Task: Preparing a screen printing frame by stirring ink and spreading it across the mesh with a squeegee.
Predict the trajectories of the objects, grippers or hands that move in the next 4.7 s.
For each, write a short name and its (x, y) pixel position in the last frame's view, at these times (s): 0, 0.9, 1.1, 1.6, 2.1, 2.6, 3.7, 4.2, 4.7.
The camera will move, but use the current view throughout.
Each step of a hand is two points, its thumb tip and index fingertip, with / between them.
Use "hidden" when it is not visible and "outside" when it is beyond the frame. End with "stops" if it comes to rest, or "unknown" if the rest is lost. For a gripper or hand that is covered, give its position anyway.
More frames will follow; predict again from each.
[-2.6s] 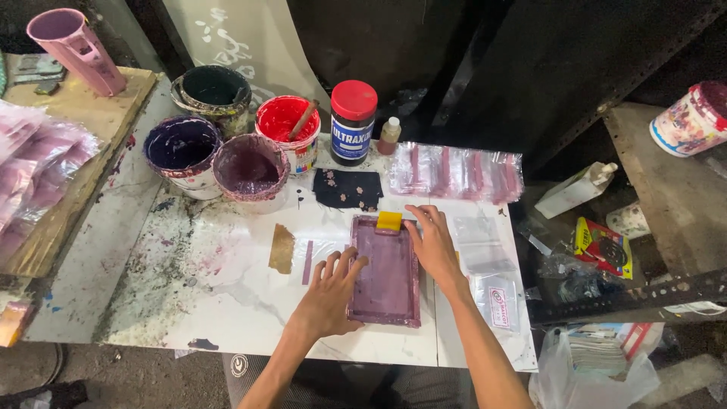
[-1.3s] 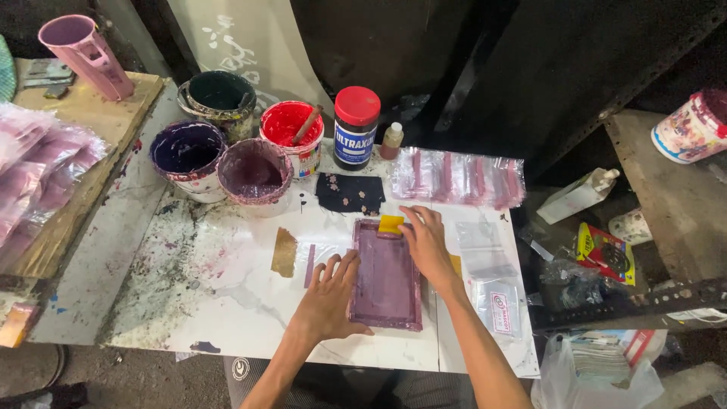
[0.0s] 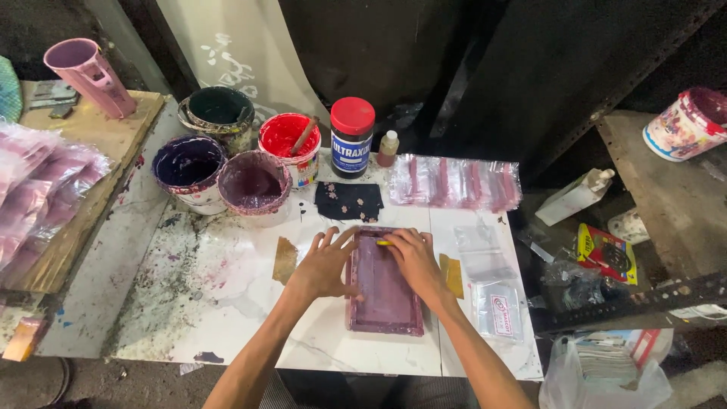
small yellow squeegee: (387, 242) (388, 265) (388, 301) (384, 244) (377, 297) (385, 244) (388, 252) (381, 246) (382, 306)
left hand: (360, 298)/(358, 249) (354, 316)/(359, 247) (355, 319)/(358, 240) (352, 316)/(360, 248) (352, 313)/(359, 245) (353, 313)/(360, 247) (351, 314)/(360, 248) (350, 313)/(359, 245) (356, 316)/(360, 238)
right hand: (388, 247)/(383, 242) (388, 272)/(381, 270) (400, 317)/(381, 302) (383, 245)/(380, 246) (378, 303)/(372, 307) (389, 244)/(383, 249) (395, 253)/(388, 257) (384, 250)/(379, 252) (403, 315)/(380, 306)

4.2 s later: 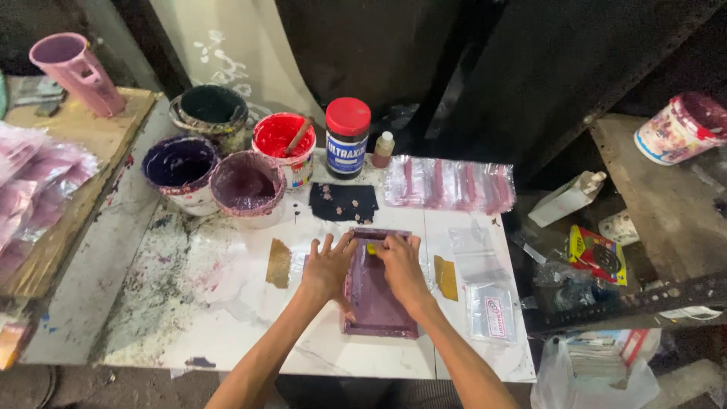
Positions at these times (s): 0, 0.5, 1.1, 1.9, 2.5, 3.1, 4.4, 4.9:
small yellow squeegee: (376, 249) (377, 307) (376, 323) (382, 238) (379, 232) (381, 249) (385, 236) (387, 232)
right hand: (379, 253)/(374, 255) (397, 318)/(375, 309) (403, 327)/(378, 317) (387, 238)/(376, 234) (383, 234)/(376, 235) (381, 256)/(376, 257) (387, 234)/(375, 230) (386, 232)/(381, 231)

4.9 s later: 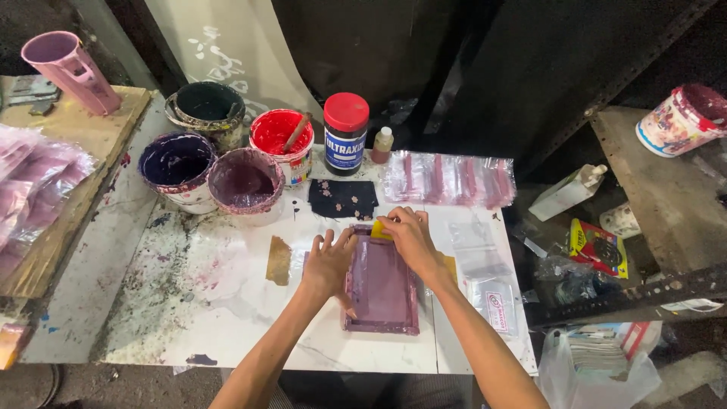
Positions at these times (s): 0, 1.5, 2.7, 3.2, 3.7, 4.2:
purple ink-stained screen printing frame: (382, 278) (380, 280) (380, 280) (381, 278) (416, 277) (419, 282)
small yellow squeegee: (383, 228) (395, 242) stops
left hand: (346, 311)/(355, 247) (315, 278)/(323, 275) (317, 283)/(328, 275) (319, 286)/(329, 276) stops
right hand: (385, 227)/(379, 227) (409, 286)/(413, 262) (407, 288)/(412, 261) (409, 286)/(413, 260) (439, 282)/(444, 260) (444, 290)/(448, 264)

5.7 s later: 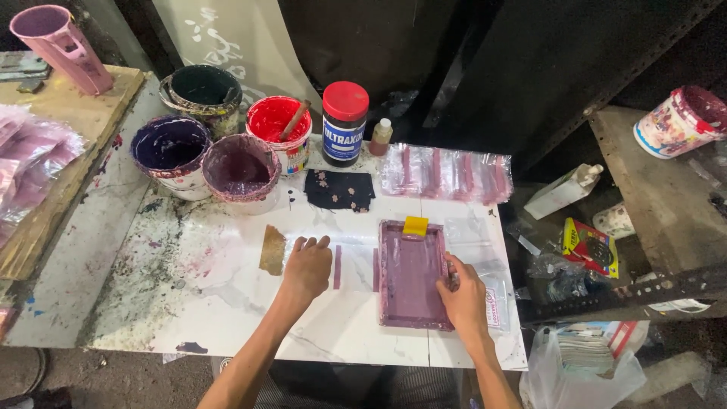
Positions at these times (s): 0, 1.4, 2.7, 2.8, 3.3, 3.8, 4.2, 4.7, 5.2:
small yellow squeegee: (416, 226) (416, 226) (416, 226) (416, 226) (416, 226) (416, 226) (417, 225) (412, 236) (416, 301)
left hand: (314, 279)/(323, 267) (398, 337)/(397, 262) (396, 337)/(382, 249) (397, 336)/(384, 250) (393, 331)/(387, 253) (396, 331)/(388, 254) (394, 330)/(387, 260) stops
right hand: (439, 285)/(445, 259) (445, 266)/(447, 251) (447, 260)/(449, 250) (444, 261)/(445, 250) (442, 267)/(443, 250) (442, 262)/(444, 248) (435, 231)/(426, 216) (421, 238)/(413, 238) (438, 318)/(413, 300)

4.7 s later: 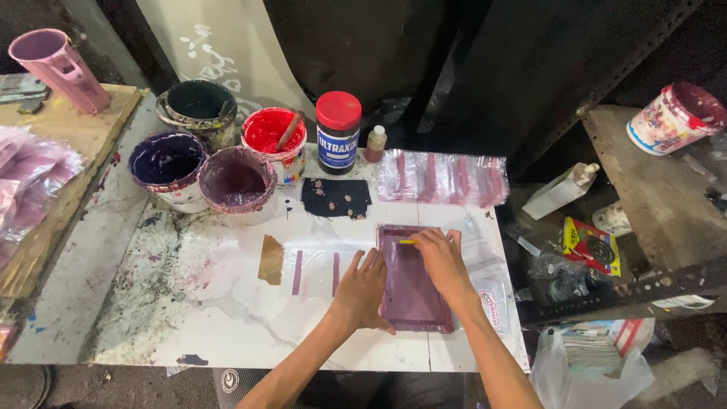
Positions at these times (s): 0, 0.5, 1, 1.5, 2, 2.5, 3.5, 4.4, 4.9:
small yellow squeegee: (409, 241) (414, 305) (408, 240) (411, 281) (415, 291) (406, 239) (413, 311) (413, 236) (412, 232)
right hand: (417, 242)/(409, 243) (436, 322)/(411, 304) (415, 245)/(407, 245) (416, 285)/(412, 291) (443, 306)/(415, 290) (410, 242)/(409, 249) (436, 319)/(412, 311) (416, 239)/(409, 241) (412, 234)/(405, 227)

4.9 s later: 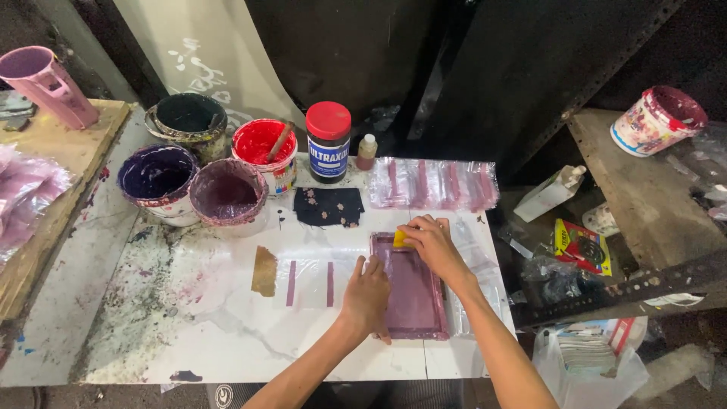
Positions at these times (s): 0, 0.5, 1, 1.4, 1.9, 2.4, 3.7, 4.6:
left hand: (389, 343)/(379, 284) (382, 303)/(375, 274) (346, 298)/(352, 296) (344, 295)/(349, 304) (353, 293)/(357, 301) (358, 294)/(360, 300) (356, 293)/(359, 300) (358, 281)/(365, 279)
right hand: (405, 241)/(397, 234) (433, 244)/(424, 234) (435, 296)/(440, 268) (433, 299)/(440, 266) (434, 298)/(439, 266) (432, 299)/(438, 269) (434, 298)/(438, 271) (436, 297)/(439, 279)

